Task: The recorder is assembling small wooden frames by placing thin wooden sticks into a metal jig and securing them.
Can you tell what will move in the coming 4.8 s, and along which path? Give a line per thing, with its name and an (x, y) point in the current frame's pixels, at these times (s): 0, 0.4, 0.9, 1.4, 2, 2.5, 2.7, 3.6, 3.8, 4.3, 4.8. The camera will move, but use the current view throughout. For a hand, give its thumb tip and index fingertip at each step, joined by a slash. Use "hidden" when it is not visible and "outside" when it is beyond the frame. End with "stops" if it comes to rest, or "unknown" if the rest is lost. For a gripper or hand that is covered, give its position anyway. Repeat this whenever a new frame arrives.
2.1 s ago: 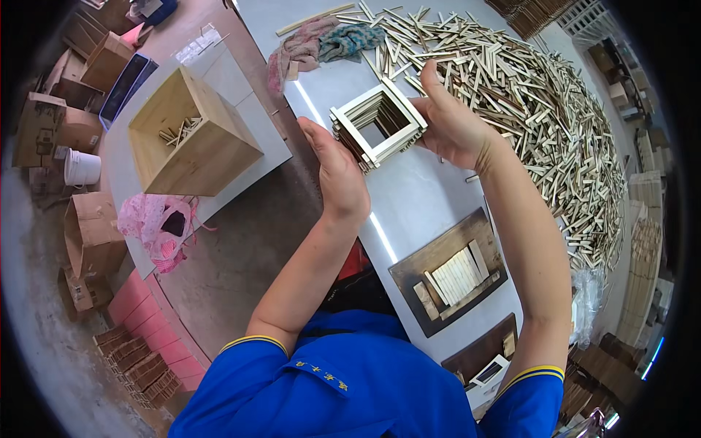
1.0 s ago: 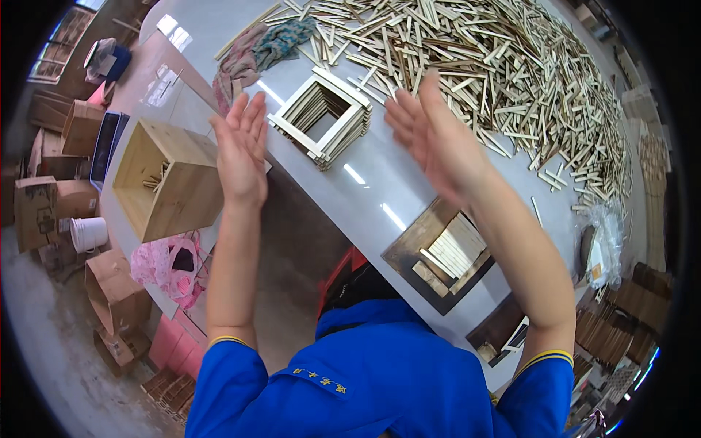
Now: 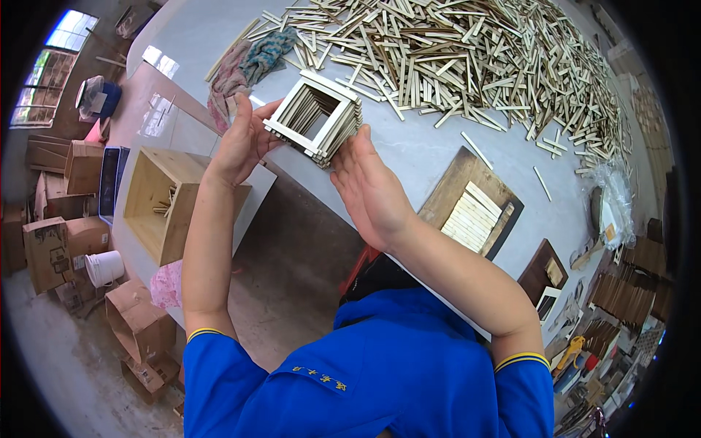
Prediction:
stack of wooden frames: (314, 117) (298, 91) stops
small wooden frame: (548, 303) (548, 303) (548, 303) (542, 305) (535, 302) (529, 296) (529, 299) (533, 296) stops
thin wooden stick: hidden hidden hidden (475, 193) (473, 195) (504, 213) (525, 275) (540, 289) (543, 290) (544, 286) (543, 283)
left hand: (239, 92)/(293, 103) (231, 72)/(281, 84) (251, 140)/(248, 127) (453, 182)/(457, 175) (450, 185)/(453, 181) (477, 213)/(488, 209) (501, 270)/(513, 265) (517, 287)/(525, 283) (520, 287)/(528, 283) (523, 280)/(532, 276) (522, 276)/(532, 272)
right hand: (368, 121)/(324, 120) (343, 92)/(303, 93) (439, 248)/(429, 204) (540, 315)/(551, 300) (526, 324)/(533, 315) (515, 316)/(525, 313) (513, 318)/(523, 315) (515, 312)/(525, 310) (513, 313)/(528, 307) (514, 312)/(545, 290) (511, 313)/(543, 288)

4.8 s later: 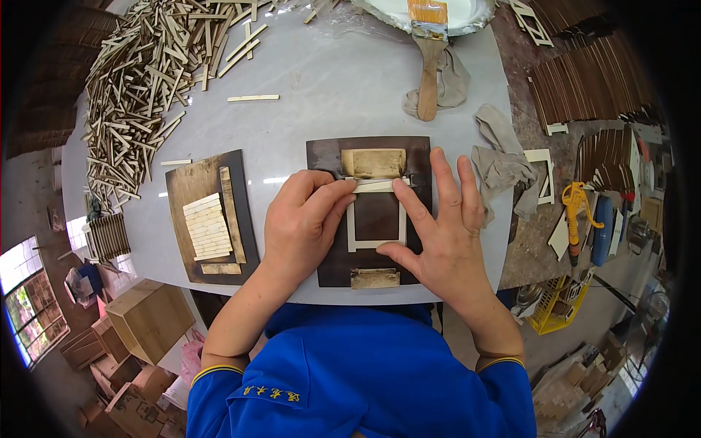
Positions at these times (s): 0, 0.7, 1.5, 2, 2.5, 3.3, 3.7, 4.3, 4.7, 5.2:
small wooden frame: (377, 216) (378, 216) (378, 213) (377, 217) (376, 235) stops
thin wooden stick: (379, 186) (380, 184) (379, 183) (377, 181) (376, 202) stops
thin wooden stick: hidden hidden hidden hidden hidden (224, 247) (222, 246) (231, 272) (358, 269) (377, 257)
left hand: (343, 200)/(347, 187) (344, 195)/(341, 188) (381, 232)/(358, 177) (370, 227)/(347, 175) (360, 285)/(363, 247) (206, 261)/(198, 256) (201, 256)/(196, 251) (216, 282)/(217, 284) (321, 275)/(327, 269) (342, 262)/(348, 257)
right hand: (389, 246)/(395, 187) (386, 247)/(395, 185) (385, 244)/(396, 183) (383, 245)/(395, 181) (387, 273)/(394, 245) (272, 295)/(251, 279) (266, 291)/(242, 273) (274, 296)/(251, 287) (415, 274)/(414, 263) (424, 270)/(424, 257)

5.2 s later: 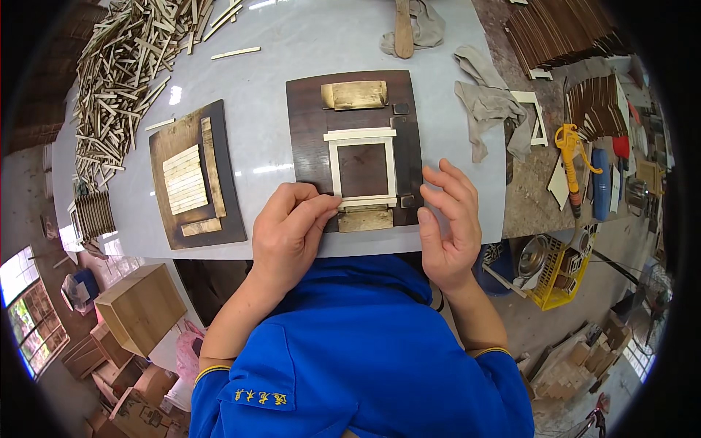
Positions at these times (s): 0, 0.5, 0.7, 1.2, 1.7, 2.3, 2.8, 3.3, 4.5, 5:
small wooden frame: (363, 170) (363, 170) (363, 170) (363, 170) (363, 170) (362, 172) (351, 156) (240, 167) (79, 219) (82, 216)
thin wooden stick: (360, 135) (360, 135) (360, 135) (360, 135) (360, 135) (359, 136) (347, 124) hidden hidden hidden
thin wooden stick: (367, 203) (369, 202) (365, 202) (363, 204) (368, 201) (365, 205) (354, 190) hidden hidden hidden
left hand: (329, 210)/(334, 202) (331, 209)/(337, 201) (332, 210)/(340, 202) (347, 232)/(343, 206) (350, 233)/(344, 202) (337, 174)/(316, 173) (318, 151)/(304, 164) (235, 168)/(228, 193) (73, 222)/(76, 231) (69, 210)/(79, 213)
right hand: (419, 212)/(417, 192) (410, 216)/(407, 196) (394, 218)/(387, 200) (380, 221)/(381, 197) (363, 230)/(362, 195) (386, 229)/(399, 177) unknown

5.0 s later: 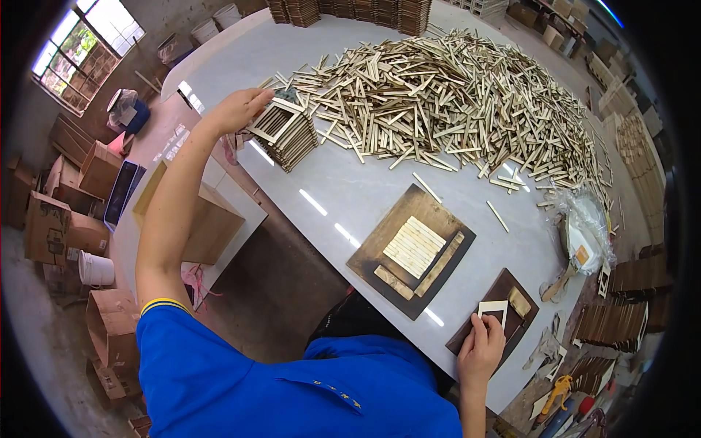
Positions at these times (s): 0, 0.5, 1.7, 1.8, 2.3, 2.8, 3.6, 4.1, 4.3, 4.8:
small wooden frame: (492, 316) (491, 317) (494, 328) (492, 333) (496, 328) (500, 326) (505, 327) (499, 327) stops
thin wooden stick: hidden hidden (423, 227) (426, 230) (483, 303) (497, 337) (510, 321) (510, 314) stops
left hand: (272, 96)/(265, 108) (279, 95)/(274, 102) (397, 219)/(398, 215) (399, 220)/(401, 216) (455, 292)/(466, 285) (472, 333)/(483, 328) (483, 317)/(492, 313) (484, 310)/(493, 305) (485, 309)/(494, 303) (480, 323)/(499, 310)
right hand: (473, 332)/(476, 319) (472, 332)/(476, 317) (479, 333)/(487, 321) (487, 340)/(494, 327) (478, 351)/(489, 342) (479, 347)/(489, 342) (483, 344)/(514, 330) (476, 347)/(510, 323) stops

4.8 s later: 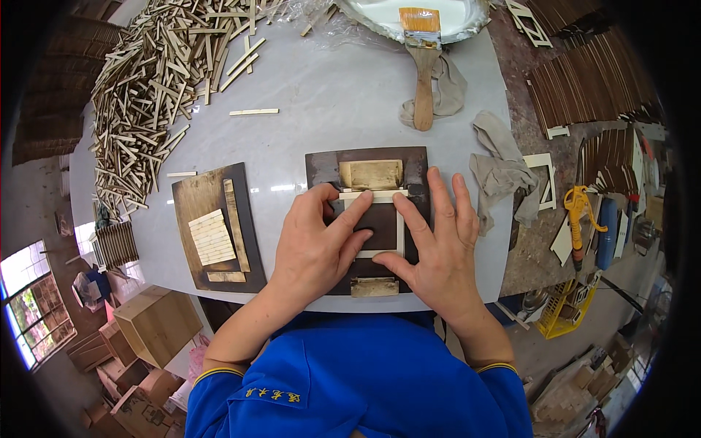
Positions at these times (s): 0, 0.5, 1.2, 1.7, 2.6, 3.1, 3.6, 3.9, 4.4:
small wooden frame: (375, 227) (375, 225) (375, 224) (374, 242) stops
thin wooden stick: (376, 195) (375, 194) (377, 191) (372, 210) stops
thin wooden stick: hidden hidden hidden hidden (230, 250) (253, 264) (362, 266) (379, 269) (379, 267)
left hand: (357, 229)/(364, 198) (365, 232)/(360, 188) (363, 238)/(348, 192) (355, 285)/(357, 256) (216, 257)/(214, 255) (227, 279)/(230, 260) (334, 281)/(338, 273) (346, 275)/(349, 268) (347, 273)/(351, 267)
right hand: (382, 255)/(396, 198) (384, 253)/(391, 196) (380, 253)/(390, 198) (384, 278)/(388, 253) (267, 295)/(247, 276) (289, 299)/(265, 284) (435, 283)/(437, 262) (427, 276)/(431, 260) (428, 275)/(428, 262)

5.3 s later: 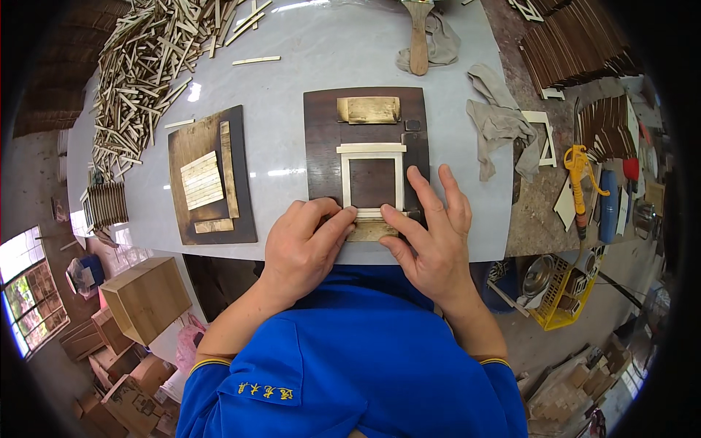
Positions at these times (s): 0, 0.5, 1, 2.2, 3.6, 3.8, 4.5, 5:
small wooden frame: (372, 182) (372, 182) (372, 182) (311, 159) (240, 175) (260, 194) (264, 198) (255, 202)
right hand: (382, 238)/(387, 210) (359, 247)/(361, 213) (394, 231)/(390, 206) unknown

